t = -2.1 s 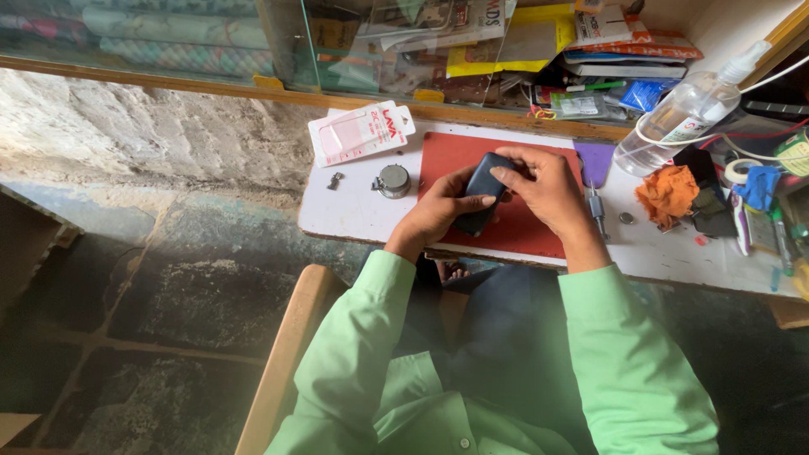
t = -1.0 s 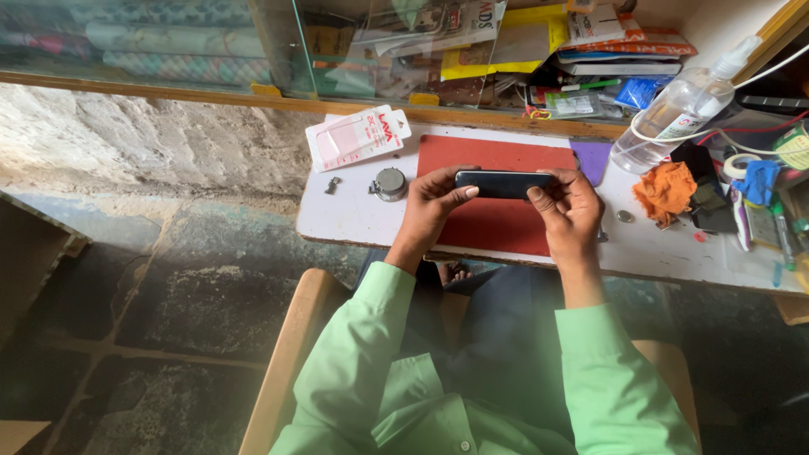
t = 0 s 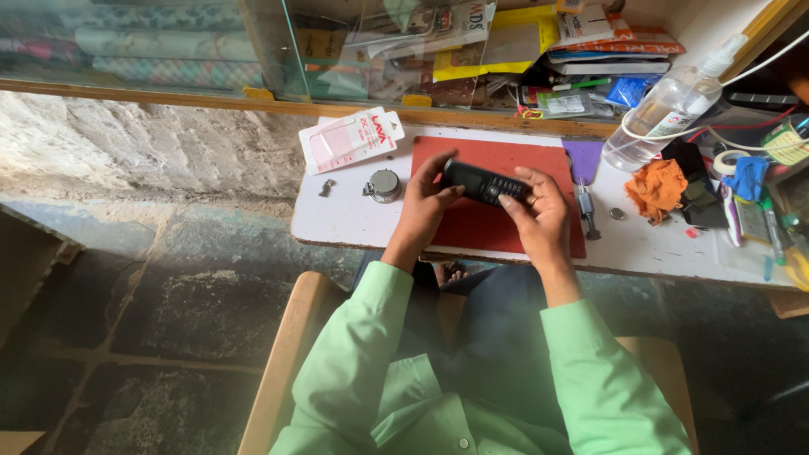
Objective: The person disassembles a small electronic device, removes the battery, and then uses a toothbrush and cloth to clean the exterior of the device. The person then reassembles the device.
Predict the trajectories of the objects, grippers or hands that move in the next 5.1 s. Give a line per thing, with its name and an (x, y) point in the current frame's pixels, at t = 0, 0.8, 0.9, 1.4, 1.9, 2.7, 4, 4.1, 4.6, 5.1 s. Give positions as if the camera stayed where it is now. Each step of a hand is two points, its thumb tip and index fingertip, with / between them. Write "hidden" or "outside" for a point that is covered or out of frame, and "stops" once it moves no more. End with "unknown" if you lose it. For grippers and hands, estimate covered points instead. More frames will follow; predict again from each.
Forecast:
orange cloth: (656, 188) (656, 188) (656, 188) (689, 162) (725, 223) (636, 175) stops
small round metal tin: (384, 186) (384, 186) (384, 186) (384, 186) (389, 183) (374, 171) stops
left hand: (462, 190)/(457, 154) (472, 186)/(467, 170) (468, 184)/(463, 168) (456, 180)/(462, 160) (412, 192)/(379, 167) (379, 184)/(379, 183) stops
right hand: (504, 199)/(518, 171) (569, 181)/(580, 168) (625, 171)/(634, 160) (692, 173)/(689, 176) (724, 231)/(735, 199) (714, 194)/(725, 187) (738, 165)/(744, 156) (806, 161)/outside (793, 224)/(806, 215) (786, 235)/(794, 229)

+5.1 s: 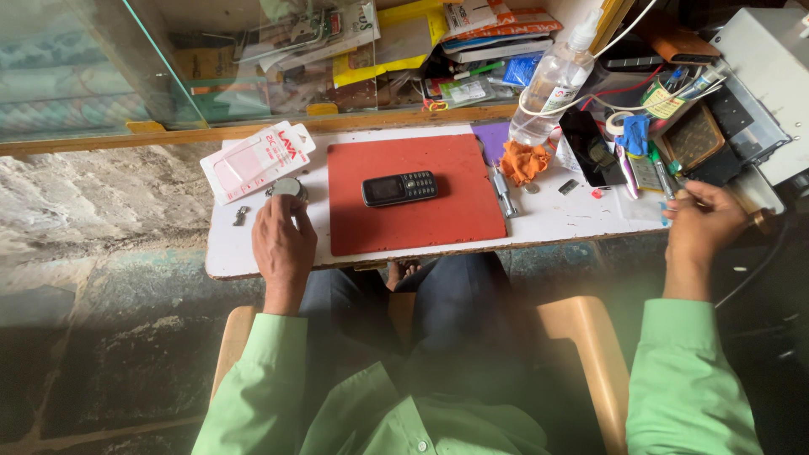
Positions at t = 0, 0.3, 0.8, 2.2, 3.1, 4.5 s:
white and purple toothbrush: (626, 169) (626, 169) (618, 161) (666, 137) hidden (435, 261)
left hand: (298, 207)/(294, 207) (302, 203)/(299, 204) (300, 201)/(298, 203) (301, 204)/(299, 203) (301, 206)/(299, 201) (377, 222)/(354, 174)
right hand: (682, 190)/(687, 183) (669, 194)/(668, 187) (614, 170)/(621, 154) (666, 141)/(645, 130) outside/(587, 1) (470, 297)/(466, 268)

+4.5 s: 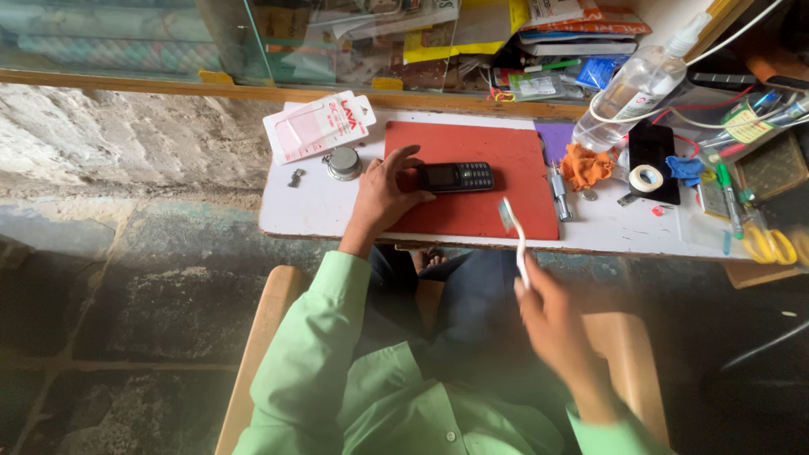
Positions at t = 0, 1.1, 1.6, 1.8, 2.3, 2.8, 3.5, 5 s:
white and purple toothbrush: (518, 240) (494, 189) (452, 210) (498, 204) (492, 207) (505, 197) (501, 182) (503, 192)
left hand: (430, 199)/(416, 147) (429, 198)/(407, 149) (433, 198)/(418, 157) (439, 199)/(426, 158) (441, 196)/(430, 162) (437, 195)/(431, 160) (437, 198)/(431, 165) (445, 189)/(426, 161)
right hand: (516, 287)/(515, 258) (502, 217)/(502, 196) (476, 242)/(469, 218) (510, 237)/(502, 211) (517, 239)/(511, 213) (511, 232)/(502, 206) (511, 215)/(502, 195) (514, 226)/(507, 201)

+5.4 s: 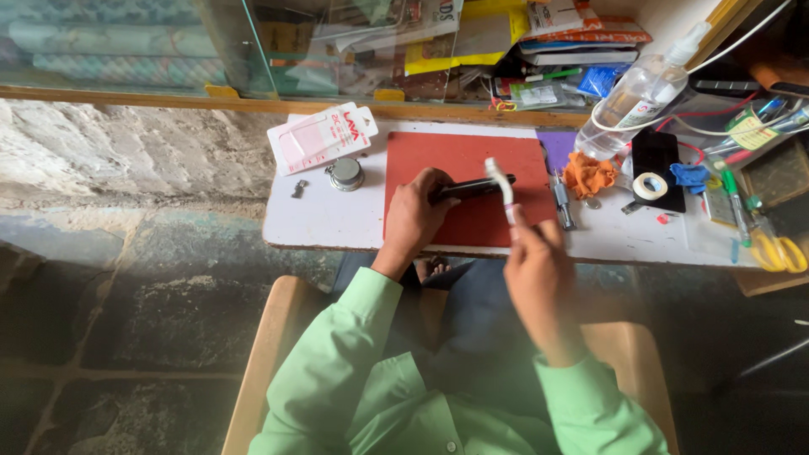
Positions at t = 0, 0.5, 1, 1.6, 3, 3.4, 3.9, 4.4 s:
white and purple toothbrush: (507, 200) (504, 213) (517, 221) (471, 218) (467, 213) (457, 213) (448, 209) (709, 187)
left hand: (457, 200)/(445, 180) (458, 198)/(451, 180) (439, 205)/(442, 178) (436, 210)/(415, 162) (439, 214)/(419, 165) (438, 214)/(415, 162) (437, 212)/(414, 160) (433, 204)/(418, 171)
right hand: (515, 236)/(514, 207) (518, 250)/(511, 217) (527, 253)/(522, 230) (489, 255)/(476, 218) (483, 249)/(473, 221) (477, 245)/(466, 220) (468, 245)/(460, 215) (716, 220)/(716, 205)

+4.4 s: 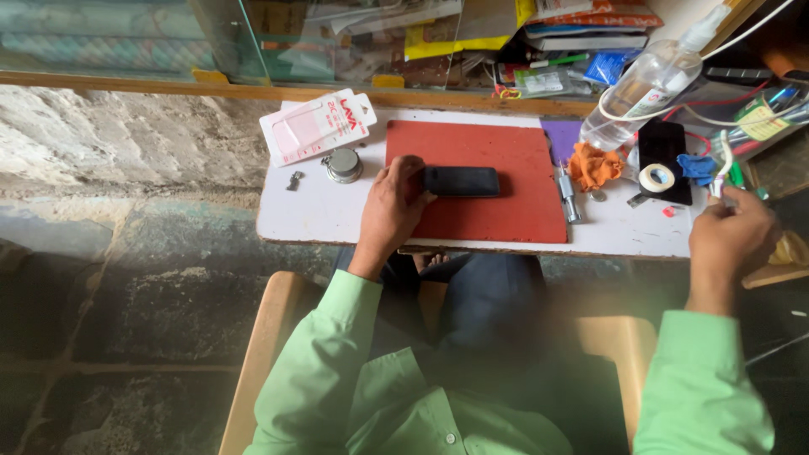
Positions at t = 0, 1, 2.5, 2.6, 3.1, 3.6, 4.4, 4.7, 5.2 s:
orange cloth: (595, 166) (630, 140) (749, 94) (770, 64) (742, 15) (732, 21) (516, 191) (481, 189) (483, 197)
white and purple toothbrush: (720, 177) (708, 193) stops
left hand: (432, 196)/(416, 161) (388, 194)/(401, 197) (389, 193)/(401, 198) (389, 194)/(401, 198) (387, 194)/(401, 198) (388, 194)/(400, 198) (432, 203)/(416, 155) (430, 199)/(412, 153) (429, 200)/(410, 159)
right hand: (723, 210)/(723, 195) (657, 139)/(654, 139) (752, 84)/(784, 78) (763, 54)/(804, 44) outside outside (508, 188)/(511, 176) (457, 200)/(484, 166) (464, 210)/(492, 172)

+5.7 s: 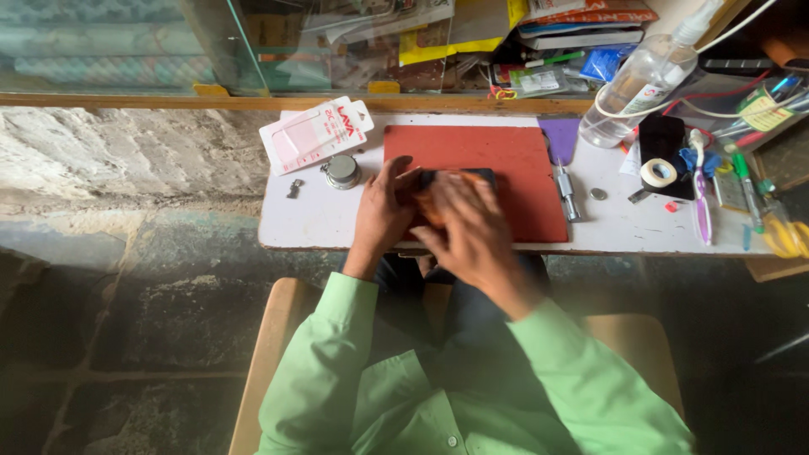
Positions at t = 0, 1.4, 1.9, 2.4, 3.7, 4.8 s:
orange cloth: (439, 198) (485, 204) (457, 182) (444, 176) (448, 185) (484, 187)
left hand: (416, 201)/(408, 160) (427, 202)/(408, 163) (411, 200)/(406, 163) (401, 193)/(399, 162) (442, 201)/(424, 164) (436, 212)/(427, 179)
right hand: (420, 225)/(444, 180) (454, 244)/(498, 188) (436, 260)/(434, 198) (418, 246)/(422, 194) (429, 213)/(457, 169) (455, 216)/(502, 163)

